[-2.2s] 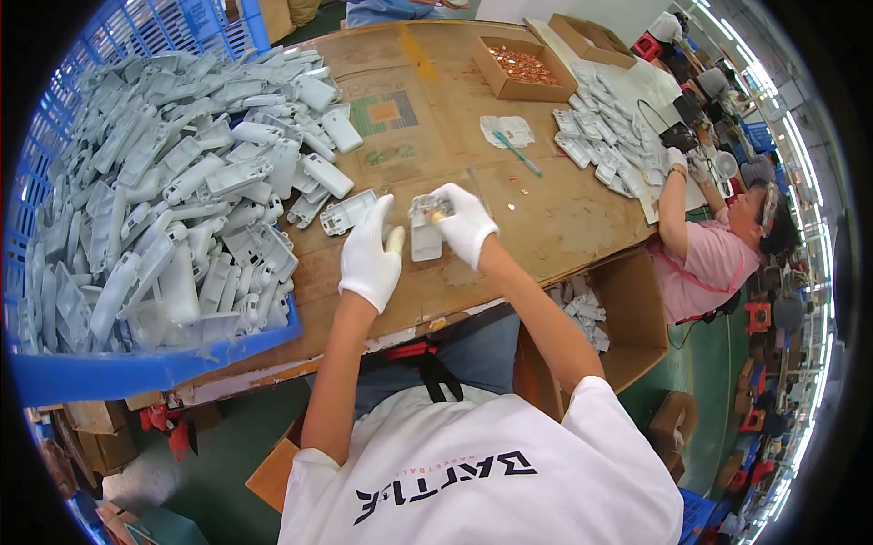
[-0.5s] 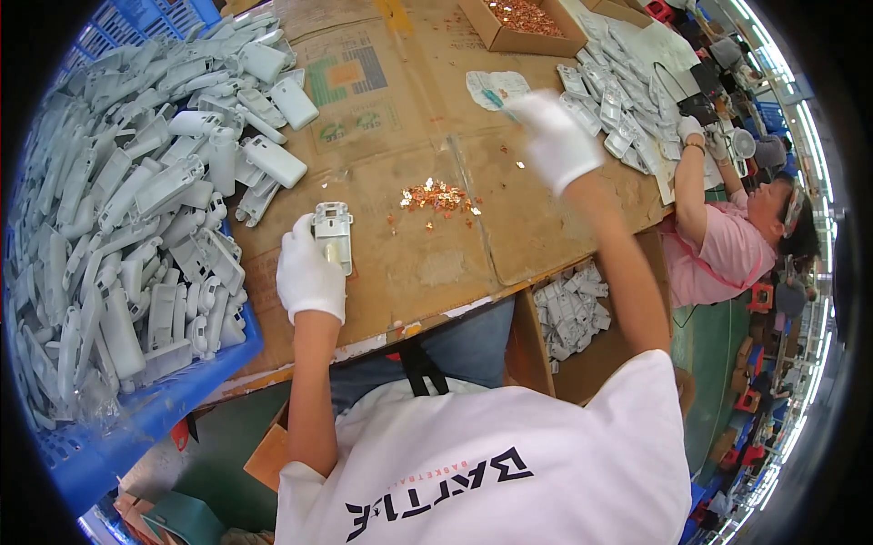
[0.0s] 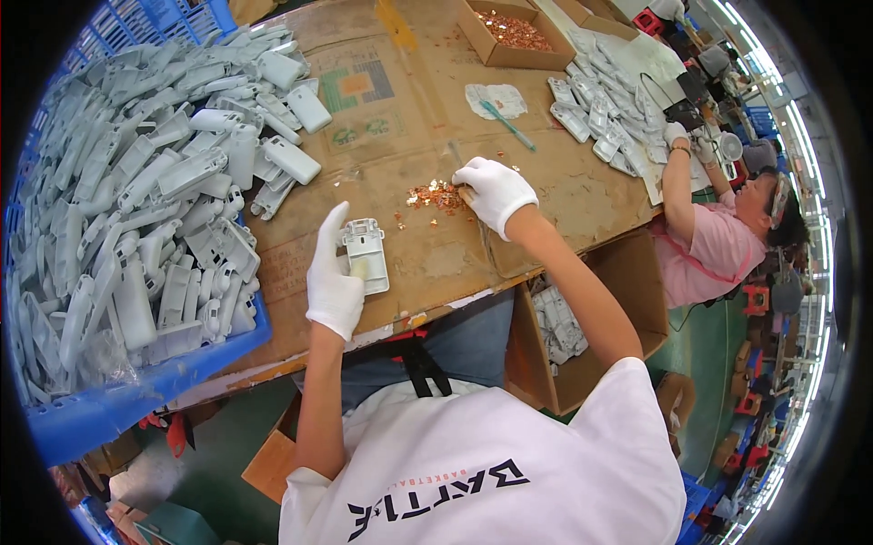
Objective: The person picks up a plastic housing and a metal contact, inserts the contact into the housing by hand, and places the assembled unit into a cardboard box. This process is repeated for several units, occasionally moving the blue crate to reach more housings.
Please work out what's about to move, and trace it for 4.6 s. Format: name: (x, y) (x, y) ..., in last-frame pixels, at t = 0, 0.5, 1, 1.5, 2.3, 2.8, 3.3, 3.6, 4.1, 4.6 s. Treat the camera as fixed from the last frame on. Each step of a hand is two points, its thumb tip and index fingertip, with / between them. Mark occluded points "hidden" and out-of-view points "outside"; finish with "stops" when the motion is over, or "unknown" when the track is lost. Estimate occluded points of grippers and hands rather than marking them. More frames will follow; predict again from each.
white plastic housing: (364, 255) (404, 257) (404, 263) (436, 354) (436, 396) (442, 375) (447, 368) (442, 344) (615, 103) hidden
left hand: (360, 270)/(346, 209) (397, 257)/(387, 218) (404, 261)/(394, 228) (440, 358)/(431, 327) (430, 383)/(428, 374) (429, 389)/(428, 362) (442, 385)/(440, 363) (440, 366)/(440, 343) (337, 179)/(315, 163) (290, 163)/(278, 137)
right hand: (467, 191)/(458, 186) (472, 197)/(460, 186) (416, 256)/(409, 243) (438, 342)/(434, 328) (442, 397)/(440, 380) (449, 385)/(449, 347) (456, 387)/(441, 366) (444, 362)/(437, 339) (615, 97)/(622, 92) (450, 186)/(443, 182)

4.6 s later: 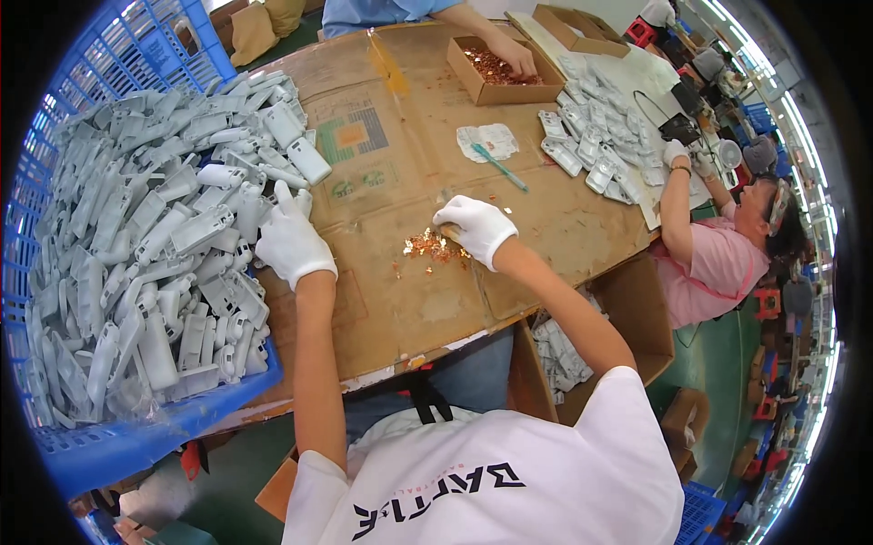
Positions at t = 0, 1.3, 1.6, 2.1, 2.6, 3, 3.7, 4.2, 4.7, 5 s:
white plastic housing: (296, 204) (373, 299) (394, 323) (428, 416) (433, 435) (429, 436) (431, 427) (425, 419) (564, 155) (545, 123)
left hand: (293, 213)/(281, 189) (376, 299)/(360, 268) (402, 325)/(388, 295) (436, 427)/(426, 401) (424, 435)/(425, 424) (423, 432)/(424, 426) (431, 431)/(429, 407) (429, 429)/(433, 405) (304, 216)/(293, 194) (286, 206)/(260, 186)
right hand: (445, 230)/(439, 227) (418, 269)/(414, 259) (408, 321)/(403, 311) (439, 407)/(434, 391) (441, 432)/(435, 418) (439, 445)/(437, 431) (448, 431)/(433, 419) (441, 432)/(430, 416) (574, 150)/(568, 138) (479, 226)/(473, 218)

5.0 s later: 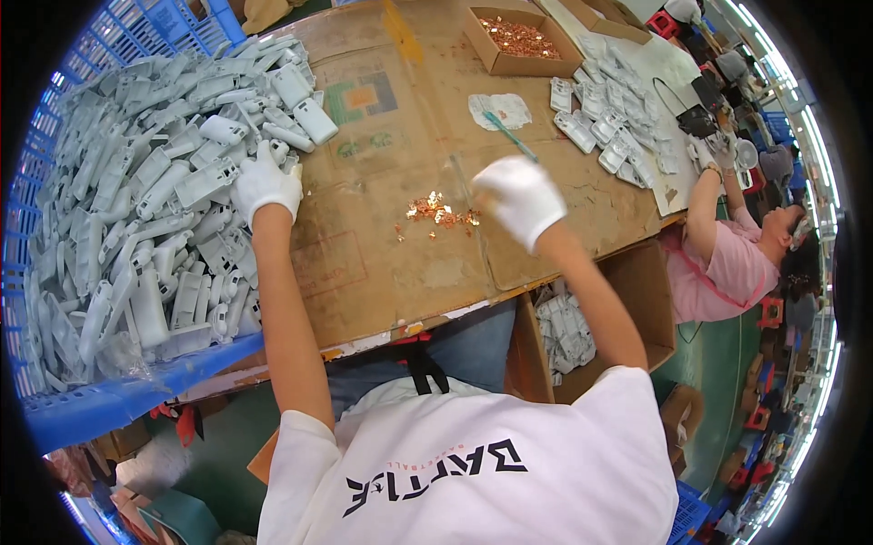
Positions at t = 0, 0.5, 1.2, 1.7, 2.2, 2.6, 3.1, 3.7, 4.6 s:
white plastic housing: (277, 154) (363, 262) (388, 274) (403, 286) (398, 275) (387, 269) (419, 375) (431, 409) (575, 115)
left hand: (291, 167)/(266, 146) (365, 235)/(356, 217) (387, 285)/(374, 250) (399, 291)/(385, 255) (406, 280)/(373, 249) (389, 274)/(367, 248) (412, 384)/(406, 349) (418, 408)/(425, 397) (351, 210)/(341, 207)
right hand: (489, 195)/(483, 186) (469, 219)/(465, 213) (476, 218)/(472, 211) (428, 264)/(421, 258) (407, 276)/(411, 268) (387, 269)/(390, 262) (420, 366)/(427, 357) (434, 410)/(433, 401) (571, 115)/(571, 104)

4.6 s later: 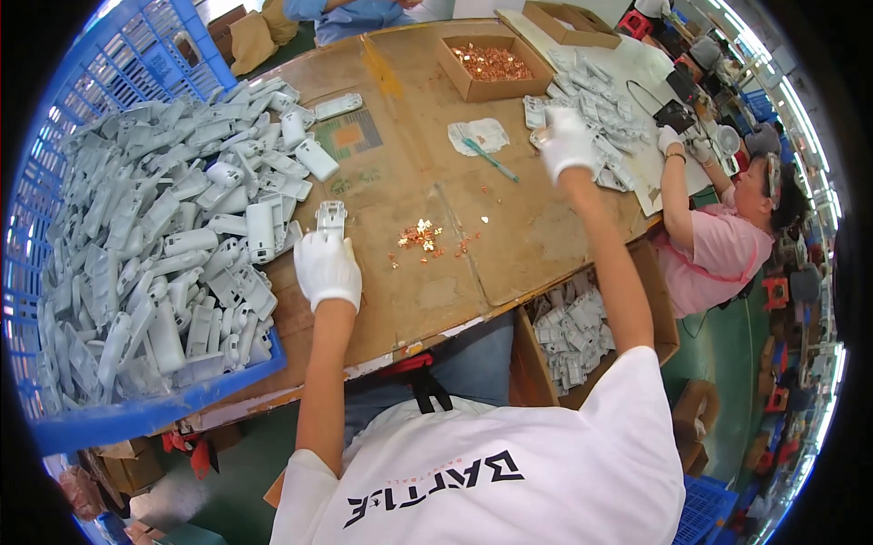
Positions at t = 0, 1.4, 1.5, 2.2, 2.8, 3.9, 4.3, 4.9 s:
white plastic housing: (330, 222) (408, 343) (411, 347) (442, 423) (435, 430) hidden hidden hidden
white plastic housing: (261, 232) (261, 232) (261, 232) (261, 232) (261, 232) (278, 198) (295, 241) (359, 264)
left hand: (347, 243)/(337, 240) (409, 341)/(396, 320) (412, 348)/(399, 326) (432, 420)/(436, 410) (432, 426)/(433, 417) (290, 221)/(272, 207) (307, 246)/(299, 244) (351, 274)/(345, 237)
right hand: (544, 130)/(544, 119) (411, 324)/(418, 313) (416, 329)/(423, 319) (451, 419)/(452, 411) (447, 439)/(445, 420) (447, 235)/(441, 230) (465, 235)/(460, 230) (447, 237)/(447, 235)

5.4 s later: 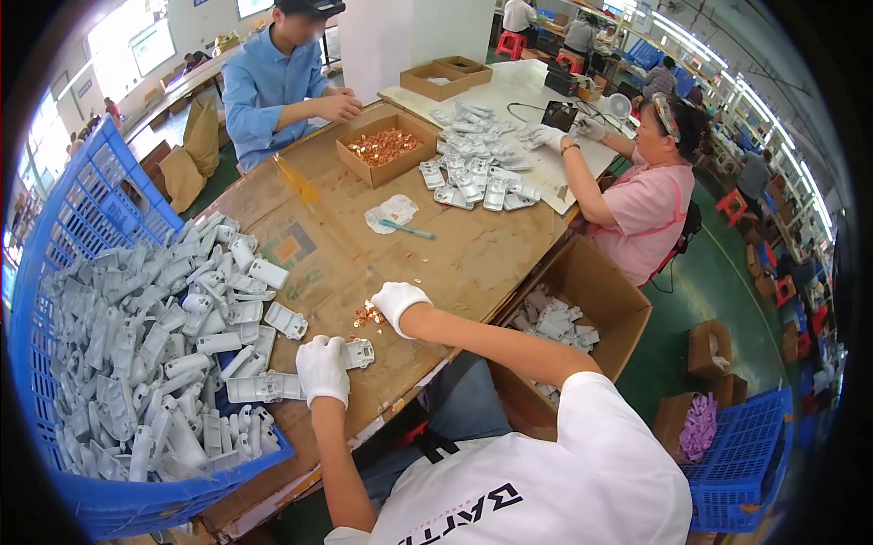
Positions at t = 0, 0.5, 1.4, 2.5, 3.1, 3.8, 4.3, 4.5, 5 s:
white plastic housing: (352, 354) (354, 367) (403, 432) (438, 466) (422, 430) hidden hidden hidden hidden
white plastic housing: (286, 387) (286, 387) (286, 387) (286, 387) (286, 387) (309, 369) (312, 378) (315, 376) (360, 380)
left hand: (337, 354)/(340, 343) (370, 365)/(339, 335) (412, 432)/(388, 412) (432, 467)/(430, 459) (405, 452)/(396, 427) (342, 391)/(339, 377) (322, 390)/(287, 378) (323, 387)/(290, 370) (373, 383)/(350, 365)
right hand: (392, 315)/(390, 309) (391, 300)/(387, 294) (406, 422)/(408, 413) (448, 464)/(445, 456) (431, 423)/(428, 415) (404, 296)/(402, 283) (400, 293)/(401, 289) (394, 296)/(392, 289) (371, 375)/(368, 366)

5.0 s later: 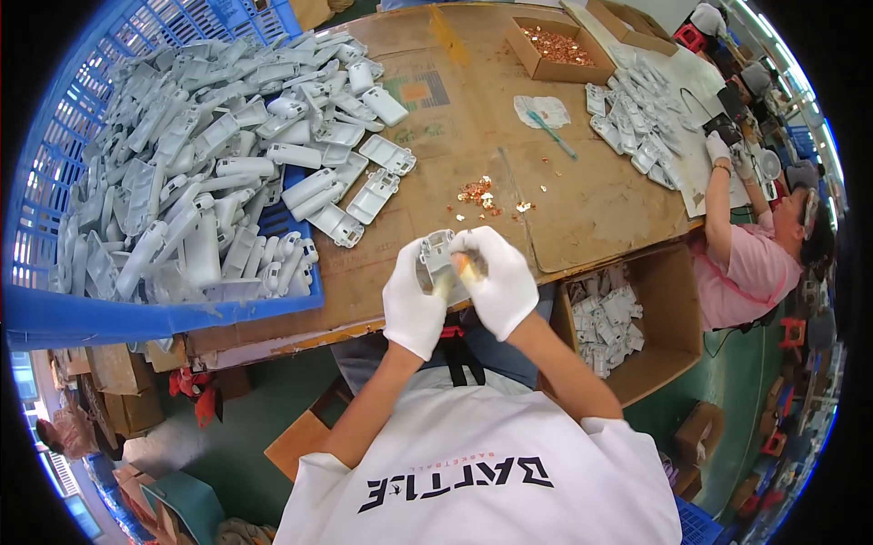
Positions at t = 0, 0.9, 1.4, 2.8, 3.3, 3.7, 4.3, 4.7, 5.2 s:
white plastic housing: (442, 263) (467, 391) (470, 388) hidden hidden hidden hidden hidden hidden
white plastic housing: (387, 154) (387, 154) (387, 154) (387, 154) (387, 154) (403, 162) (408, 178) (422, 163) (427, 170)
left hand: (445, 272)/(431, 241) (461, 386)/(463, 370) (462, 377)/(464, 368) (387, 222)/(374, 195) (386, 194)/(380, 180) (412, 200)/(388, 157) (414, 186)/(399, 148) (430, 167)/(418, 142) (434, 170)/(424, 150)
right hand: (453, 263)/(455, 252) (478, 385)/(475, 375) (477, 395)/(475, 377) (480, 196)/(474, 186) (474, 183)/(474, 171) (489, 164)/(488, 159) (482, 173)/(476, 167) (434, 167)/(432, 158) (437, 162)/(436, 152)

